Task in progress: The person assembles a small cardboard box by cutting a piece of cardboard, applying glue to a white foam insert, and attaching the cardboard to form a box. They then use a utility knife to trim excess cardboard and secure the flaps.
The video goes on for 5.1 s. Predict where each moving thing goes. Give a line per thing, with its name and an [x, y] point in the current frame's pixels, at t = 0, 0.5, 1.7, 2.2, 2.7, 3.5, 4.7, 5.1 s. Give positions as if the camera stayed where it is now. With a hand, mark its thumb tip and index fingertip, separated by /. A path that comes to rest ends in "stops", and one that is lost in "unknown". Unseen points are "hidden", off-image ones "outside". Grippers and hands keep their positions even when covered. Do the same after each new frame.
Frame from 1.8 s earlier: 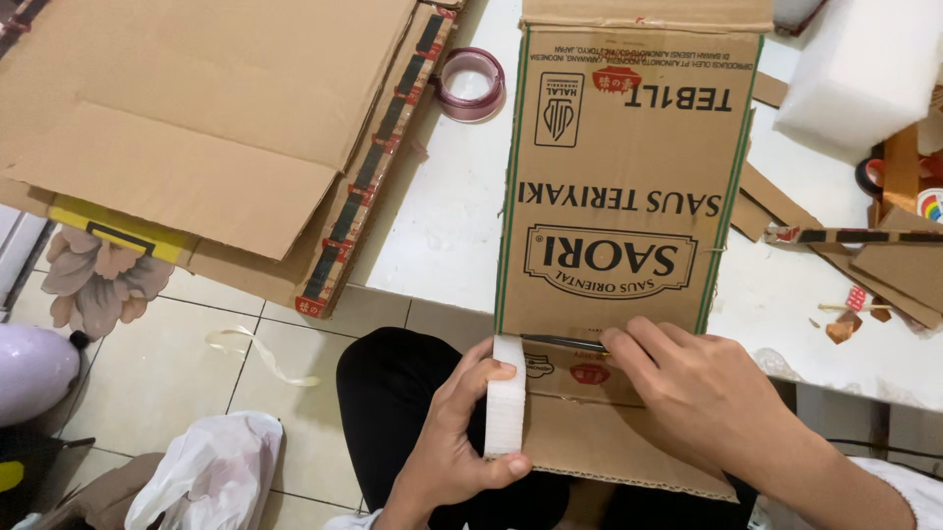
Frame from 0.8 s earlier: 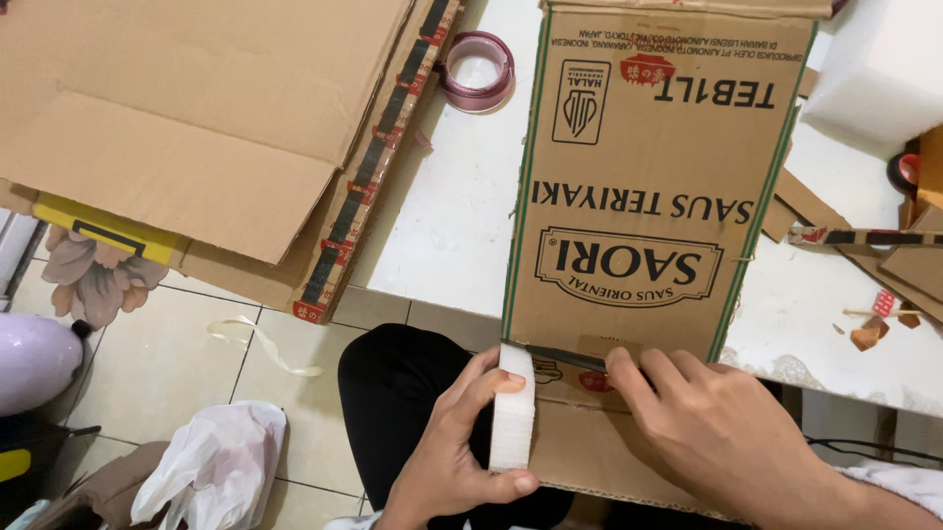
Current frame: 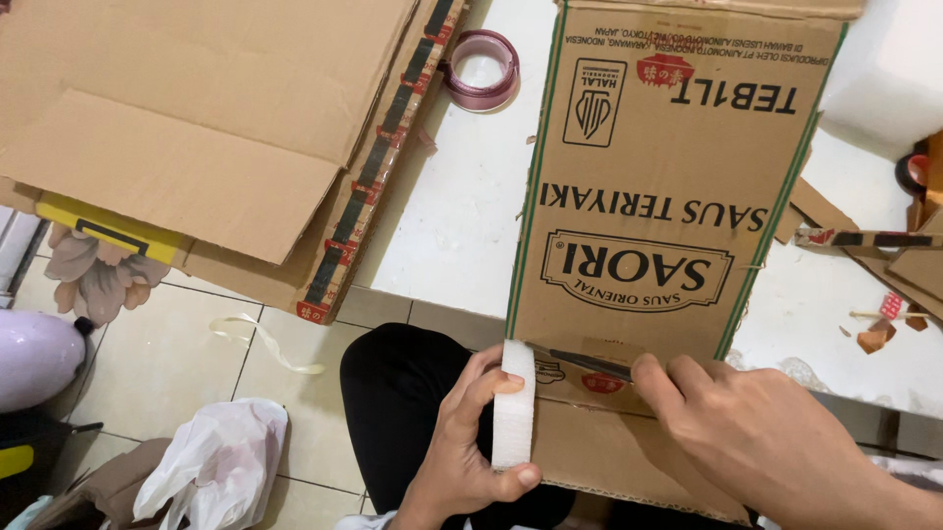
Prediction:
Saori printed cardboard panel: [651, 221] [661, 224] [679, 228] [677, 227] [653, 226] [650, 231] [633, 147] [627, 139]
small white foam insert: [514, 405] [521, 407] [530, 409] [528, 409] [514, 407] [535, 407] [497, 273] [497, 268]
black and yellow utility knife: [619, 371] [660, 381] [792, 414] [813, 423] [806, 396] [792, 338] [580, 288] [608, 295]
left hand: [541, 480]/[525, 389] [549, 476]/[529, 389] [559, 479]/[536, 389] [556, 476]/[534, 386] [544, 471]/[523, 381] [569, 456]/[537, 365] [504, 277]/[515, 248] [508, 271]/[529, 257]
right hand: [711, 412]/[663, 384] [762, 422]/[708, 391] [852, 465]/[831, 423] [861, 478]/[863, 438] unknown

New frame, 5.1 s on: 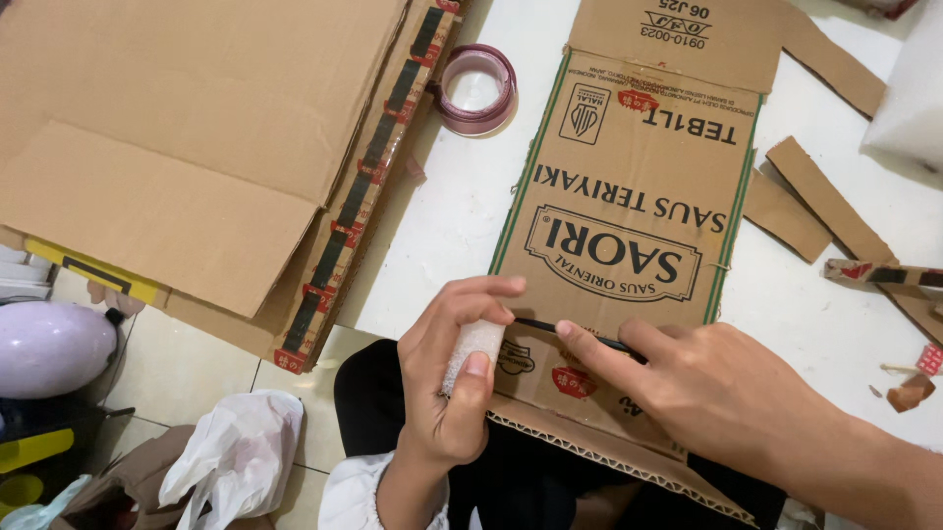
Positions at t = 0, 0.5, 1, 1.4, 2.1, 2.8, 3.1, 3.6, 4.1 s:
Saori printed cardboard panel: [625, 209] [623, 216] [632, 225] [641, 231] [661, 243] [672, 244] [678, 250] [688, 266] [678, 282]
small white foam insert: [473, 350] [469, 358] [473, 356] [478, 359] [491, 367] [492, 362] [492, 364] [495, 369] [495, 397]
black and yellow utility knife: [611, 344] [639, 360] [661, 376] [704, 410] [712, 417] [767, 450] [812, 471] [816, 471] [920, 317]
left hand: [481, 361]/[512, 332] [483, 366]/[513, 339] [487, 364]/[512, 337] [491, 370]/[518, 337] [529, 401]/[547, 371] [528, 389]/[538, 363] [530, 394]/[542, 360] [534, 398]/[545, 368] [539, 429]/[552, 394]
right hand: [645, 391]/[571, 335] [692, 408]/[600, 351] [729, 430]/[631, 367] [782, 457]/[683, 403] [768, 465]/[685, 408] outside/[754, 437] outside/[792, 453] [851, 524]/[805, 473] outside

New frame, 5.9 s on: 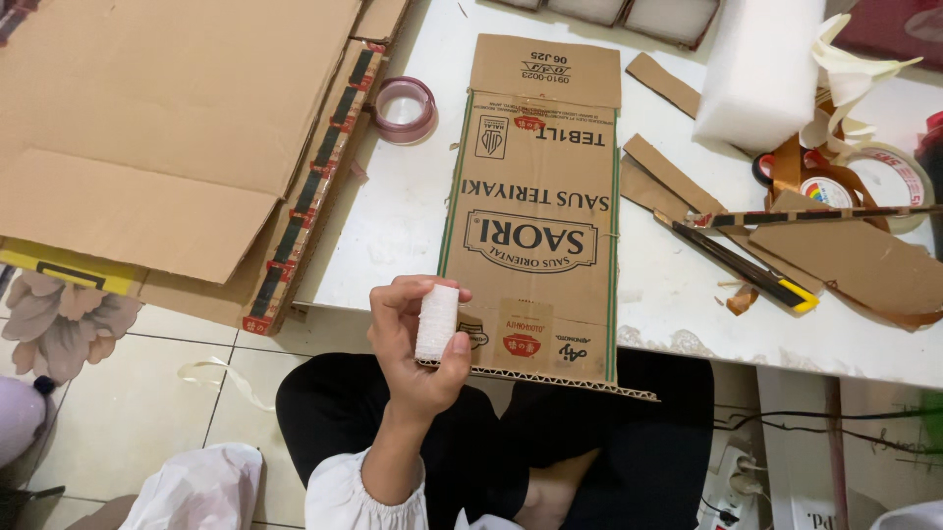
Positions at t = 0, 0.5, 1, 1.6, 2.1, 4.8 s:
Saori printed cardboard panel: [535, 209] [536, 201] [528, 194] [512, 197] [505, 191] [561, 219]
small white foam insert: [436, 324] [434, 342] [430, 342] [420, 333] [419, 316] [447, 327]
white hot glue gun: hidden hidden [847, 303] [521, 295] [533, 268] hidden
left hand: [464, 340]/[435, 300] [452, 359]/[440, 310] [440, 361]/[439, 317] [424, 347]/[431, 303] [426, 329]/[429, 287] [452, 340]/[448, 301]

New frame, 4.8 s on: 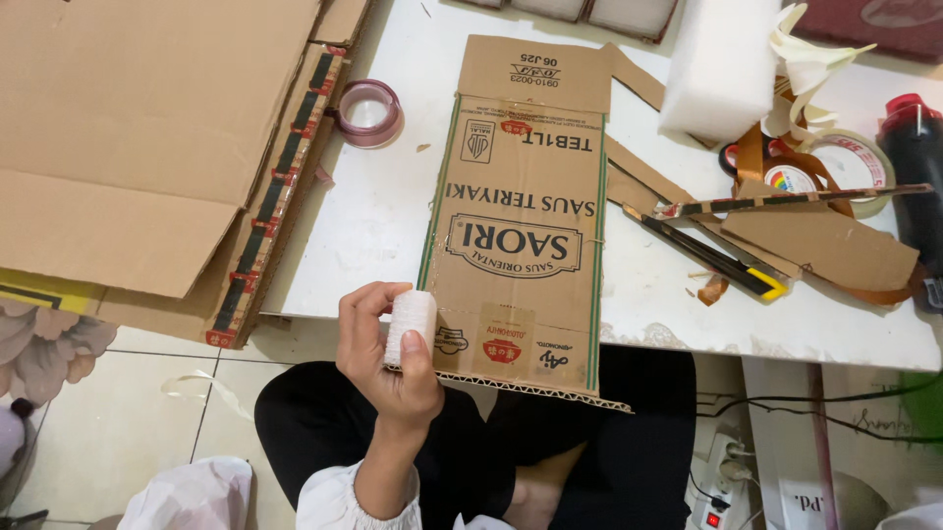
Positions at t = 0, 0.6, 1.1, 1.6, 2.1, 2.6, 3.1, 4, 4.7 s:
Saori printed cardboard panel: [520, 212] [521, 212] [524, 213] [522, 218] [531, 216] [505, 252] [496, 269] [479, 272] [484, 276]
small white foam insert: [410, 327] [428, 330] [452, 344] [460, 351] [447, 375] [492, 454] [493, 467] [456, 410] [453, 390]
left hand: [413, 340]/[411, 300] [439, 341]/[428, 305] [475, 355]/[446, 316] [462, 373]/[461, 327] [415, 424]/[441, 342] [443, 351]/[475, 320] [390, 350]/[473, 312] [377, 369]/[467, 323] [389, 367]/[479, 327]

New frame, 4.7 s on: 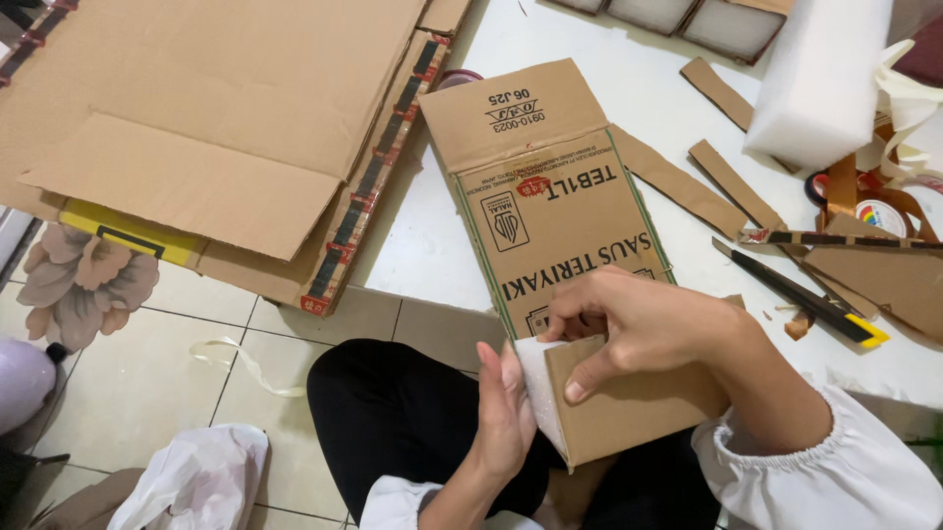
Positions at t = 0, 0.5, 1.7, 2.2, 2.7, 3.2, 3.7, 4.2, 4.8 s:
Saori printed cardboard panel: [581, 277] [577, 282] [611, 281] [614, 283] [619, 290] [630, 327] [644, 334] [603, 336] [562, 306]
small white foam insert: [538, 386] [524, 374] [551, 375] [553, 366] [561, 393] [585, 457] [592, 464] [584, 459] [520, 386]
left hand: [480, 355]/[561, 326] [591, 403]/[550, 363] [606, 416]/[581, 370] [605, 409]/[584, 363] [619, 438]/[586, 371] [638, 511]/[545, 440] [651, 513]/[577, 442] [633, 509]/[590, 429] [527, 458]/[544, 375]
right hand: [570, 409]/[560, 371] [556, 398]/[543, 372] [611, 475]/[620, 402] [613, 469]/[641, 396] [796, 442]/[756, 376] [871, 440]/[780, 360] [896, 441]/[770, 364] [871, 437]/[770, 390] [658, 498]/[702, 419]

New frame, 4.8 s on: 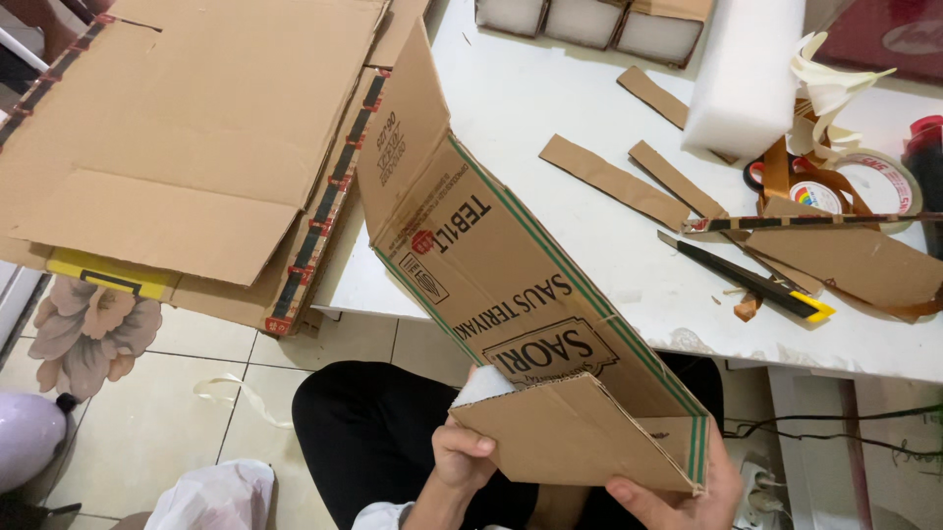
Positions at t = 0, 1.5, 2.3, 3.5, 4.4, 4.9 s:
Saori printed cardboard panel: [516, 309] [550, 311] [596, 305] [588, 307] [543, 304] [543, 303]
small white foam insert: [482, 389] [478, 390] [500, 402] [486, 399] [462, 362] [462, 362]
left hand: [489, 457]/[506, 377] [543, 435]/[507, 360] [553, 429]/[511, 379] [539, 438]/[506, 367] [498, 390]/[483, 347] [498, 390]/[484, 349]
right hand: [616, 486]/[659, 406] [707, 410]/[682, 384] [660, 422]/[671, 377] [662, 432]/[674, 384] [650, 435]/[654, 374] [653, 434]/[649, 389]

